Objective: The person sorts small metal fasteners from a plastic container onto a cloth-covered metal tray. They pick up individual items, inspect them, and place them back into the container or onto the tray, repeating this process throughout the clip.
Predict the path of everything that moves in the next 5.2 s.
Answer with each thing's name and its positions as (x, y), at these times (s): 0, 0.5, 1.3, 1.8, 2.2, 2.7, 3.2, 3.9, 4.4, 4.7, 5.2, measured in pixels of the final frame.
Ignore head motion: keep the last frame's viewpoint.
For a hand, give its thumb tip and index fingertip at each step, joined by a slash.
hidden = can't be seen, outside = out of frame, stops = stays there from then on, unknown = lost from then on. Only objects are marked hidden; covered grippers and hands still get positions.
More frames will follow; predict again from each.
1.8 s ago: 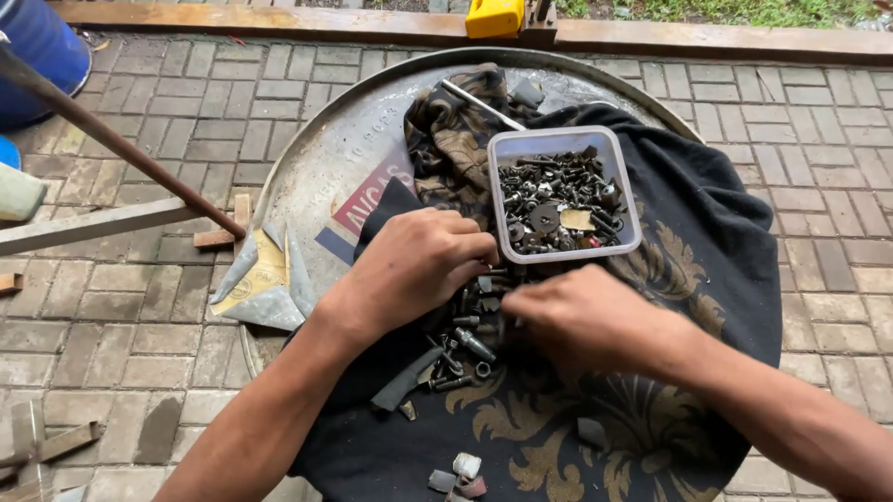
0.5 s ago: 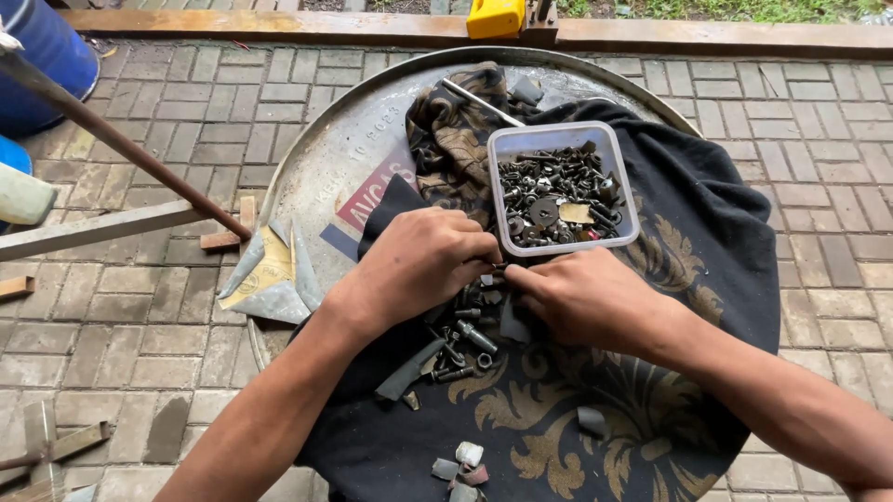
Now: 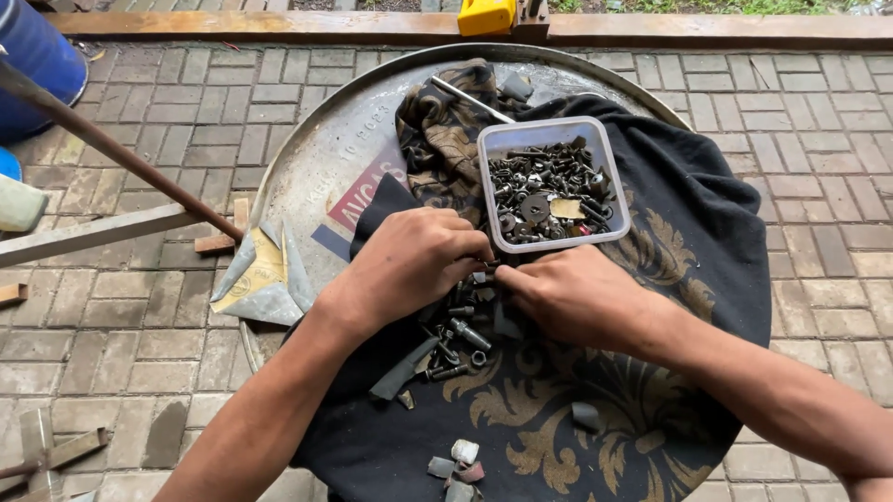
left hand: (480, 265)/(473, 260) (489, 287)/(486, 282) (505, 313)/(507, 311) (494, 305)/(503, 307) (506, 303)/(508, 312) (514, 315)/(513, 321) (508, 323)/(529, 324) (506, 317)/(515, 323) (504, 306)/(513, 317) (515, 321)/(521, 329) (499, 309)/(509, 299)
right hand: (520, 296)/(502, 278) (531, 303)/(512, 277) (544, 294)/(541, 285) (547, 291)/(541, 282) (547, 292)/(539, 283) (549, 299)/(538, 282) (545, 297)/(550, 284) (548, 289)/(539, 278) (551, 288)/(539, 277) (551, 289)/(538, 274) (526, 304)/(521, 282)

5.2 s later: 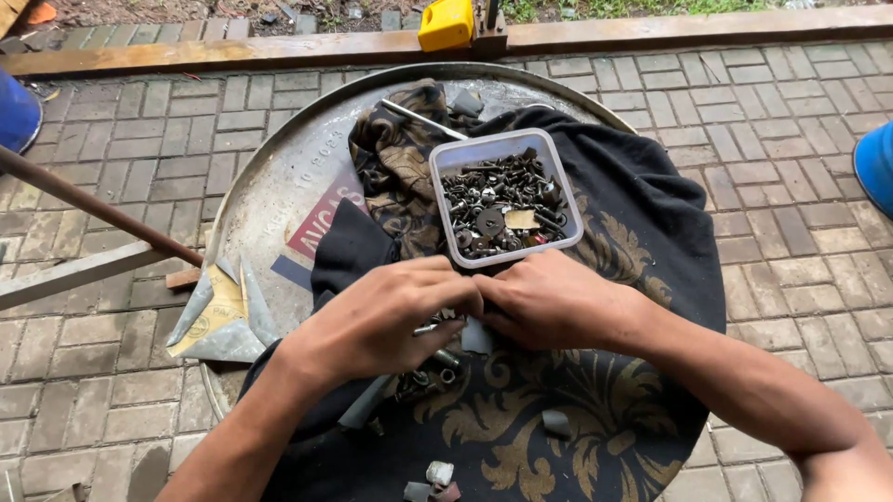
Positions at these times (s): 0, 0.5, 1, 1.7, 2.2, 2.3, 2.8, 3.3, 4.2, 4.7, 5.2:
small dark screw: hidden hidden hidden hidden (466, 161) (468, 157) (461, 139) (463, 136) (464, 139) (458, 134) hidden
left hand: (457, 327)/(465, 317) (441, 285)/(454, 273) (431, 287)/(441, 276) (474, 232)/(477, 235) (472, 167)/(471, 154) (461, 158)/(468, 154) (458, 146)/(457, 141) (460, 136)/(463, 129) (462, 142)/(464, 135) (455, 144)/(460, 132) (479, 237)/(473, 233)
right hand: (490, 317)/(483, 295) (481, 291)/(482, 266) (505, 155)/(501, 164) (497, 150)/(501, 162) (526, 130)/(511, 154) (520, 126)/(507, 157) (506, 170)/(507, 195) (471, 187)/(477, 170) (482, 200)/(467, 185) (477, 213)/(470, 194) (491, 209)/(471, 190)

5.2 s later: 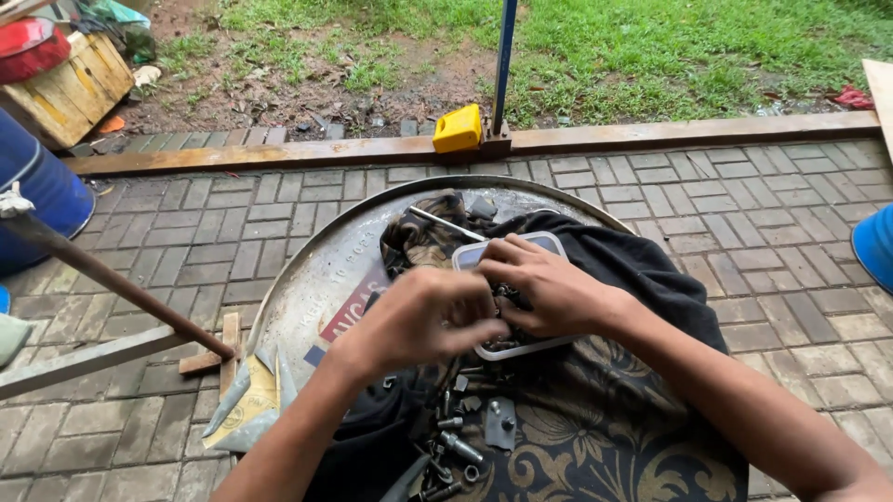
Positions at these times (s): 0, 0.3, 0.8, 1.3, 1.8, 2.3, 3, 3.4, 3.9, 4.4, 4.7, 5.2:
clear plastic container of fasteners: (519, 297) (518, 297) (522, 303) (528, 308) stops
left hand: (495, 330)/(489, 327) (474, 284)/(452, 270) (468, 278)/(454, 274) (479, 287)/(466, 279) (476, 287)/(467, 277) (479, 290)/(468, 281) (480, 293)/(468, 284) stops
right hand: (504, 303)/(486, 287) (518, 297)/(510, 292) (506, 284)/(496, 277) (522, 286)/(534, 281) (502, 304)/(500, 291) (514, 314)/(500, 284) (513, 315)/(505, 285) (519, 296)/(517, 282) (497, 317)/(499, 311) (504, 290)/(508, 280) (492, 323)/(492, 300) (515, 292)/(508, 290)

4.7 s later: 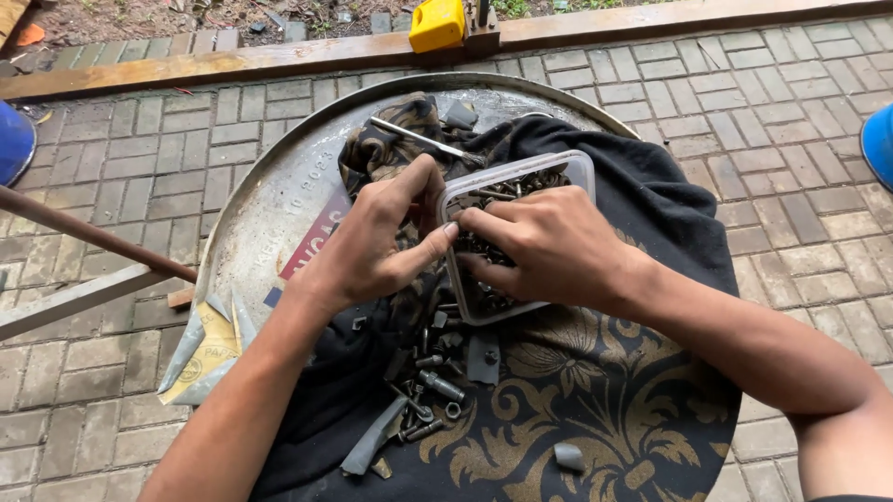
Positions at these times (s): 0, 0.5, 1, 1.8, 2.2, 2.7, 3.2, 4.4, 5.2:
clear plastic container of fasteners: (516, 237) (517, 236) (514, 230) (519, 234) (524, 237) (516, 234) (516, 236) (506, 228) (497, 221)
left hand: (456, 225)/(442, 214) (457, 224)/(442, 212) (444, 205)/(436, 206) (451, 219)/(441, 215) (452, 224)/(443, 221) (451, 222)/(437, 220) (449, 224)/(434, 221) (441, 207)/(427, 202) (436, 188)/(422, 196)
right hand: (469, 254)/(469, 226) (495, 216)/(488, 214) (499, 226)/(509, 224) (506, 221)/(527, 213) (485, 256)/(487, 241) (496, 221)/(488, 221) (472, 247)/(471, 246) (500, 304)/(514, 308) (501, 261)/(510, 266)

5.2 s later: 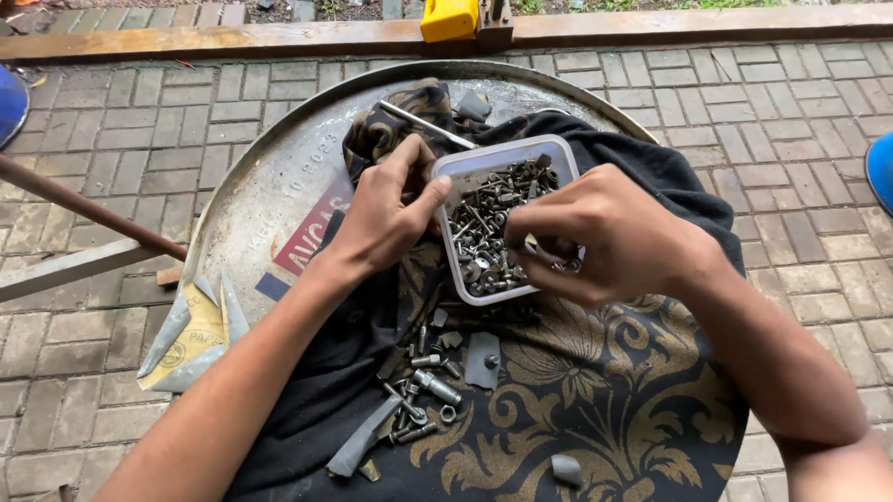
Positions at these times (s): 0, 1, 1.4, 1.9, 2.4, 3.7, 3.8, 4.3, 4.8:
clear plastic container of fasteners: (509, 219) (525, 234) (524, 235) (524, 236) (515, 223) (521, 233) stops
left hand: (447, 180)/(431, 187) (463, 207)/(439, 205) (463, 211)/(441, 205) (462, 210)/(441, 207) (451, 184)/(431, 184) (458, 193)/(444, 188) stops
right hand: (514, 262)/(524, 268) (487, 231)/(489, 214) (491, 254)/(481, 237) (504, 215)/(511, 233) (517, 271)/(534, 273) (516, 273)/(487, 252) (522, 273)/(488, 248) (525, 236)/(477, 224) (507, 242)/(500, 235)

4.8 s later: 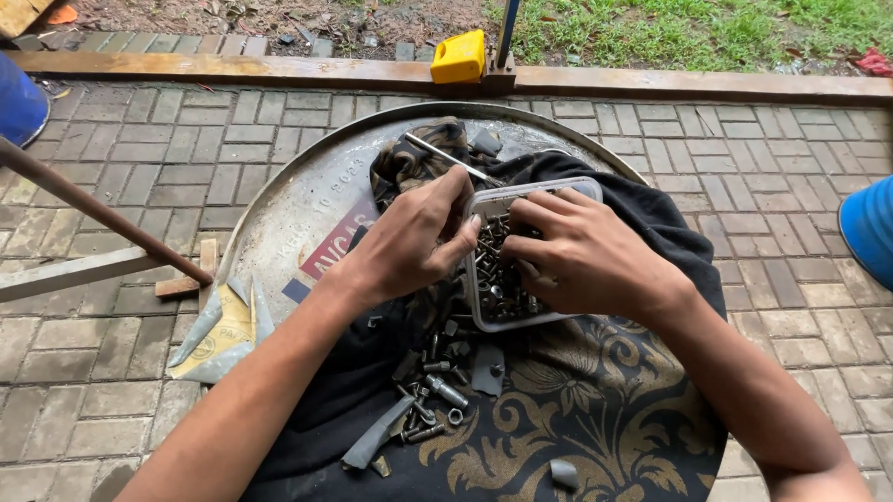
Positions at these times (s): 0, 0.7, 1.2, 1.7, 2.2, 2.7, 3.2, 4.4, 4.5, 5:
right hand: (519, 260)/(513, 253) (549, 220)/(549, 233) (543, 274)/(528, 270) (546, 268)/(538, 249) (543, 264)/(531, 237) (542, 223)/(549, 217) (557, 220)/(555, 207) (518, 265)/(523, 239) (521, 258)/(549, 213) (500, 303)/(516, 252)

